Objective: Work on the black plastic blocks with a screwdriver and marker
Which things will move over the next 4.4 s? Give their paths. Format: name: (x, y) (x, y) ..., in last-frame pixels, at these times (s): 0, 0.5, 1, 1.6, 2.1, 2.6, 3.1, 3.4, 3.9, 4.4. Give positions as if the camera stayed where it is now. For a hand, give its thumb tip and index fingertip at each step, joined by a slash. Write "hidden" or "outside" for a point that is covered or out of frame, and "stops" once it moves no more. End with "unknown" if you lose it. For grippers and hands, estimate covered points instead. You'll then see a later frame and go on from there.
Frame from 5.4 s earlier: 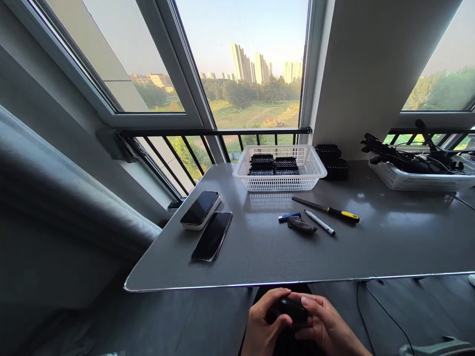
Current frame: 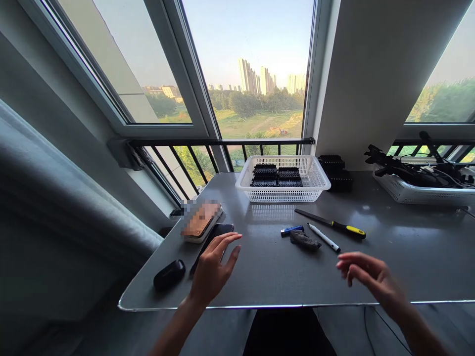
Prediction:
black plastic block: (340, 176) (340, 176) (339, 175) (280, 203) (274, 197) (276, 198) (283, 200) (289, 204) (304, 214) (305, 214)
blue lighter: (292, 230) (292, 230) (292, 230) (292, 230) (292, 230) (286, 230) (294, 218) (293, 223) (292, 230) (293, 227)
left hand: (240, 248)/(242, 237) (271, 206)/(274, 202) (271, 213)/(271, 207) (271, 207)/(276, 205) (265, 203)/(266, 201) (264, 203)/(266, 202) (272, 209)/(273, 201) (277, 213)/(280, 205) (288, 222)/(289, 215) (290, 224)/(292, 217)
right hand: (350, 270)/(338, 260) (348, 183)/(343, 174) (352, 180)/(348, 177) (296, 211)/(287, 211) (291, 222)/(290, 216) (288, 232)/(285, 232) (291, 219)/(288, 219) (289, 220)/(286, 227) (293, 222)/(291, 233) (296, 223)/(295, 231)

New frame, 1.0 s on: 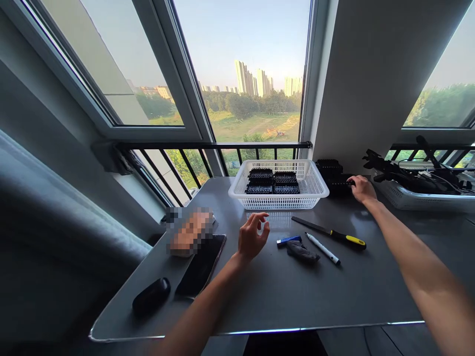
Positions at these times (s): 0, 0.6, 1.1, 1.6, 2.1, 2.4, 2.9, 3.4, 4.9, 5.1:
black plastic block: (339, 182) (276, 217) (271, 209) (272, 210) (280, 213) (287, 217) (303, 229) (304, 230) (300, 227) (296, 224)
blue lighter: (289, 240) (289, 240) (289, 240) (284, 242) (293, 232) (291, 238) (290, 246) (291, 243) (297, 238) (301, 234)
left hand: (267, 223)/(268, 217) (267, 218)/(273, 214) (261, 213)/(262, 210) (260, 214)/(262, 211) (269, 219)/(270, 210) (274, 224)/(277, 215) (286, 234)/(286, 225) (288, 236)/(290, 227) (284, 233)/(286, 224) (281, 231)/(282, 221)
right hand: (352, 185)/(347, 183) (294, 221)/(285, 221) (289, 233)/(288, 225) (285, 243)/(282, 243) (289, 231)/(285, 231) (287, 233)/(284, 239) (291, 234)/(289, 247) (294, 235)/(294, 244) (300, 230)/(299, 239) (303, 226)/(303, 236)

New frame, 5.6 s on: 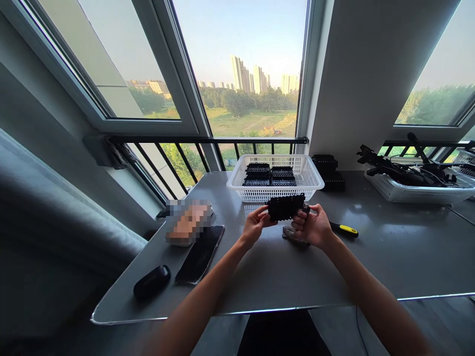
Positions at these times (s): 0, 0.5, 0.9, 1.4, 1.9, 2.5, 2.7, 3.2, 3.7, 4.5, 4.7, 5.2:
black plastic block: (286, 207) (279, 199) (286, 211) (282, 211) (289, 210) (293, 214) (295, 214) (290, 213) (273, 204) (268, 202) stops
blue lighter: (306, 214) (312, 210) (308, 212) (309, 212) (291, 225) (293, 228) (294, 227) (298, 222) (297, 218) (296, 218) (297, 218) (300, 216)
left hand: (272, 215)/(273, 207) (267, 210)/(263, 201) (276, 214)/(274, 208) (277, 217)/(274, 213) (281, 225)/(279, 220) (282, 228)/(282, 225) (283, 228)/(283, 225) (281, 225)/(279, 222) (272, 213)/(263, 207) (269, 213)/(254, 200) (264, 209)/(257, 201) (261, 213)/(260, 208)
right hand: (309, 206)/(308, 217) (299, 207)/(305, 210) (293, 210)/(299, 215) (315, 204)/(303, 212) (293, 216)/(290, 228) (294, 219)/(293, 229) (294, 220)/(294, 229) (300, 214)/(299, 224) (281, 224)/(292, 224) (299, 205)/(284, 215) stops

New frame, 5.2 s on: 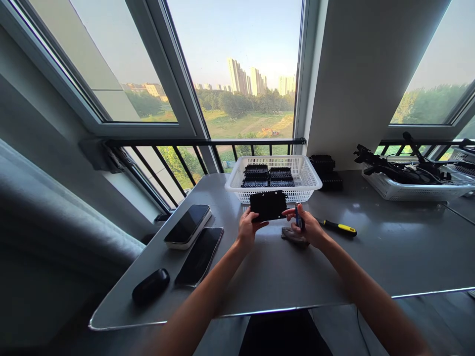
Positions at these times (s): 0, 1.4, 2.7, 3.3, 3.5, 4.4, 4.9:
black plastic block: (268, 206) (271, 206) (293, 217) (284, 213) (282, 213) (282, 218) (283, 220)
blue lighter: (298, 217) (290, 212) (283, 229) (296, 225) (301, 221) (309, 211) (313, 210)
left hand: (259, 214)/(259, 209) (266, 212)/(260, 210) (283, 225)/(280, 224) (273, 219)/(271, 216) (271, 218)/(269, 215) (275, 219)/(269, 213) (276, 218)/(273, 212)
right hand: (299, 204)/(285, 214) (289, 215)/(285, 216) (285, 225)/(286, 236) (297, 215)/(298, 225) (301, 212)/(303, 222) (294, 210)/(304, 215) (299, 210)/(308, 213)

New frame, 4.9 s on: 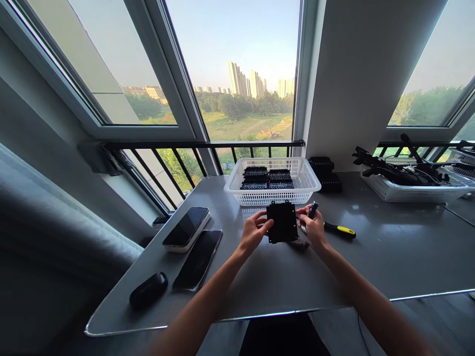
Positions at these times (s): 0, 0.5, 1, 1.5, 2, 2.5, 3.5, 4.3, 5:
black plastic block: (282, 222) (282, 218) (288, 217) (286, 217) (268, 210) (274, 221) (278, 204) (291, 211) (289, 210)
blue lighter: (312, 212) (288, 227) (290, 232) (293, 227) (304, 214) (305, 213) (306, 209) (286, 236) (289, 232)
left hand: (275, 220)/(272, 214) (278, 224)/(271, 217) (281, 228)/(278, 221) (279, 227)/(276, 221) (264, 215)/(258, 210) (268, 217)/(266, 208) (270, 217)/(262, 206) (278, 224)/(273, 212) (277, 223)/(272, 211)
right hand: (298, 212)/(307, 215) (288, 221)/(286, 231) (289, 224)/(290, 233) (295, 220)/(295, 228) (296, 210)/(300, 221) (291, 216)/(301, 217) (301, 209)/(299, 216) (284, 228)/(286, 237) (289, 221)/(289, 233)

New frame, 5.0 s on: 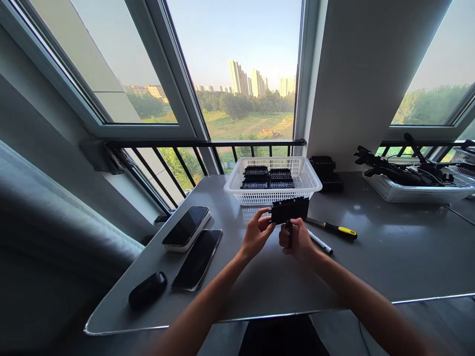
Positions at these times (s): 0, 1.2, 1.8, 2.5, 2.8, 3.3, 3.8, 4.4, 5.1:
black plastic block: (289, 210) (271, 203) (272, 203) (282, 216) stops
blue lighter: (289, 232) (306, 208) (289, 225) (298, 232) (298, 232) hidden hidden hidden hidden
left hand: (277, 223)/(272, 211) (263, 213)/(256, 205) (264, 214)/(257, 205) (265, 218)/(270, 222) (271, 217)/(265, 205) stops
right hand: (289, 221)/(289, 233) (302, 206)/(302, 210) (286, 225)/(287, 223) (295, 215)/(295, 210) (293, 214)/(294, 212) (290, 220)/(291, 213) stops

